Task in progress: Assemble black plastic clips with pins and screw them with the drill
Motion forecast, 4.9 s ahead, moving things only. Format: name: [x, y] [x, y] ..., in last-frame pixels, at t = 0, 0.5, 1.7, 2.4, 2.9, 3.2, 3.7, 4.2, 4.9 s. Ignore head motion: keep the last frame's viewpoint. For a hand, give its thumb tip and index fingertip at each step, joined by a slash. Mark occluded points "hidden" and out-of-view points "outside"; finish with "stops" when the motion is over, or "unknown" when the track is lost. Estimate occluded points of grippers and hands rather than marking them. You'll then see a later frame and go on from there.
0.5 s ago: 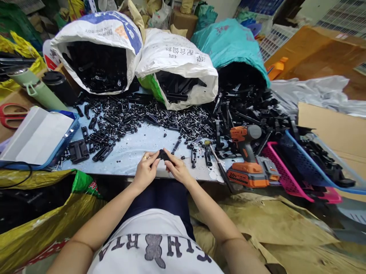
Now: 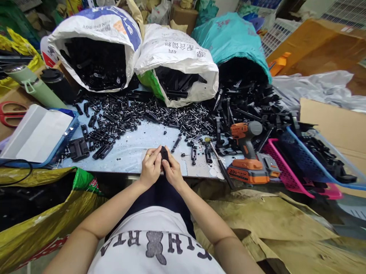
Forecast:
black plastic clip body: [164, 156] [172, 156] [190, 160] [171, 152] [158, 146] [157, 147] [156, 147] [153, 147] [153, 148]
short black plastic link: hidden hidden [165, 172] [159, 169] [150, 166] [150, 164] [148, 166] stops
left hand: [158, 155]/[162, 146] [166, 156]/[169, 149] [168, 179]/[170, 169] [155, 172]/[157, 168] [147, 170]/[147, 167] [145, 170]/[146, 169] [146, 169]/[143, 169] [145, 168]/[143, 171] [146, 170]/[145, 174]
right hand: [164, 161]/[165, 146] [176, 158]/[171, 144] [180, 167]/[180, 165] [177, 165]/[166, 159] [156, 156]/[153, 148] [156, 159]/[154, 152] [155, 162]/[154, 154] stops

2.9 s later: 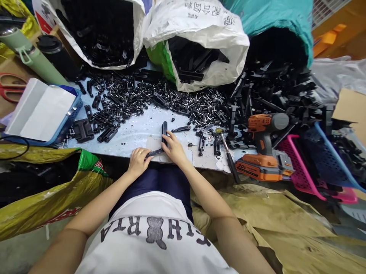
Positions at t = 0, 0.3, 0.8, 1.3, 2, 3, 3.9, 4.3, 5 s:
right hand: [162, 144]/[159, 136] [161, 147]/[160, 139] [160, 150]/[159, 141] [160, 150]/[157, 143] [162, 151]/[157, 143] [161, 149]/[164, 139] [158, 151]/[162, 139] [158, 151]/[163, 139] [152, 156]/[162, 141]

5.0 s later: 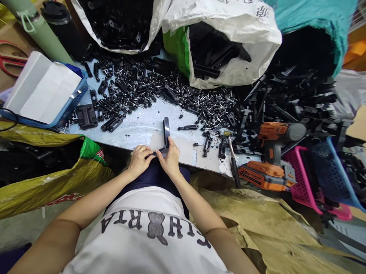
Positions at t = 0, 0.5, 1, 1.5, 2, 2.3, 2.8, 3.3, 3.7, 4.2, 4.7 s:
black plastic clip body: [166, 132] [168, 130] [185, 159] [186, 164] [178, 151] [175, 143] [173, 135] [171, 143] [162, 141] [164, 141] [160, 144]
short black plastic link: [159, 151] [163, 148] [171, 159] hidden hidden hidden hidden hidden hidden hidden hidden
long forked black plastic arm: hidden hidden hidden hidden hidden hidden hidden [244, 107] [189, 152] [200, 136] [185, 155]
left hand: [154, 155]/[155, 154] [160, 153]/[164, 150] [170, 165]/[176, 156] [178, 182]/[185, 175] [173, 158]/[177, 145] [170, 145]/[176, 133] [172, 138]/[172, 127] [171, 143]/[178, 139] [168, 146]/[171, 138] [172, 147]/[174, 141] [178, 160]/[178, 143]
right hand: [157, 151]/[169, 137] [173, 146]/[177, 134] [177, 166]/[187, 146] [181, 170]/[181, 162] [172, 166]/[175, 142] [175, 154]/[179, 134] [177, 140]/[176, 126] [241, 116]/[251, 103] [190, 153]/[183, 145] [200, 142]/[200, 136] [180, 158]/[184, 155]

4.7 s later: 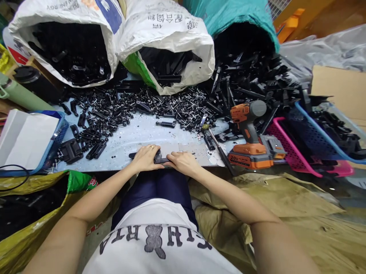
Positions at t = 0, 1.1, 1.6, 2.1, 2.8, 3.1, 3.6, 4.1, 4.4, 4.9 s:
black plastic clip body: [146, 156] [158, 153] [158, 153] [158, 154] [159, 153] [165, 174] [155, 145] [150, 125] stops
long forked black plastic arm: [167, 161] [178, 158] [178, 158] [178, 158] [182, 156] [178, 176] [166, 144] hidden hidden hidden
black plastic clip body: hidden hidden hidden hidden hidden hidden hidden [174, 73] [158, 142] [161, 152]
left hand: [164, 167]/[160, 151] [141, 116]/[143, 111] [140, 148]/[139, 144] [144, 155]/[148, 150] [170, 162]/[168, 150] [163, 166]/[160, 164] [164, 145]/[160, 135] [120, 110]/[122, 108] [119, 112]/[119, 108] [138, 149]/[140, 150]
right hand: [165, 164]/[170, 160] [182, 118]/[182, 112] [178, 135]/[176, 136] [170, 143]/[171, 142] [174, 163]/[172, 152] [182, 174]/[184, 172] [158, 108]/[158, 104] [171, 75]/[173, 64] [159, 140]/[149, 135] [161, 157]/[158, 147]

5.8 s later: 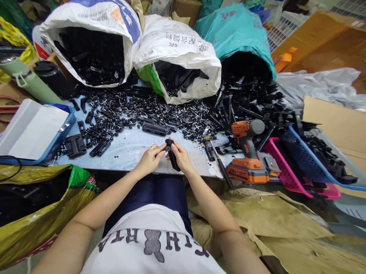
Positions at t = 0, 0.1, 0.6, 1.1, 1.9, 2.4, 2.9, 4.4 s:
black plastic clip body: [173, 155] [173, 156] [168, 150] [164, 156] [151, 158] [148, 158] [161, 158] [162, 159]
short black plastic link: [165, 148] [165, 149] [160, 153] [155, 157] hidden hidden [156, 165] [156, 165]
long forked black plastic arm: hidden hidden hidden hidden [173, 166] [174, 161] [180, 162] [183, 165]
left hand: [164, 152]/[167, 145] [162, 151]/[165, 143] [164, 150]/[166, 140] [156, 153]/[155, 141] [165, 164]/[166, 156] [165, 167]/[161, 157] [170, 120]/[170, 119] [149, 157]/[155, 154]
right hand: [171, 146]/[169, 138] [172, 147]/[168, 138] [167, 152]/[166, 139] [175, 131]/[174, 125] [172, 172]/[174, 168] [172, 164]/[174, 160] [182, 167]/[182, 162] [178, 158]/[175, 158]

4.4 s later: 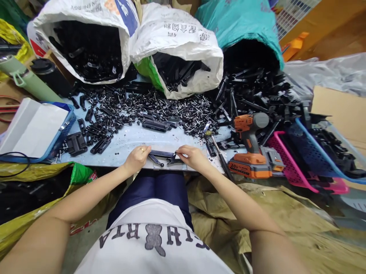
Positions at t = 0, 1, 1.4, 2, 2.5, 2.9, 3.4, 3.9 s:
black plastic clip body: [162, 155] [157, 153] [164, 155] [175, 186] [161, 131] [156, 133] stops
long forked black plastic arm: [178, 161] [178, 161] [181, 163] [184, 181] hidden hidden hidden hidden
black plastic clip body: hidden hidden hidden hidden hidden [134, 88] [154, 119] [176, 147]
left hand: [148, 153]/[154, 150] [155, 161]/[152, 164] [160, 162]/[158, 158] [171, 172]/[172, 166] [158, 135]/[158, 124] [118, 108]/[113, 104] [114, 97]/[110, 97] [150, 143]/[152, 139]
right hand: [177, 153]/[174, 154] [150, 158]/[145, 150] [167, 168]/[169, 154] unknown

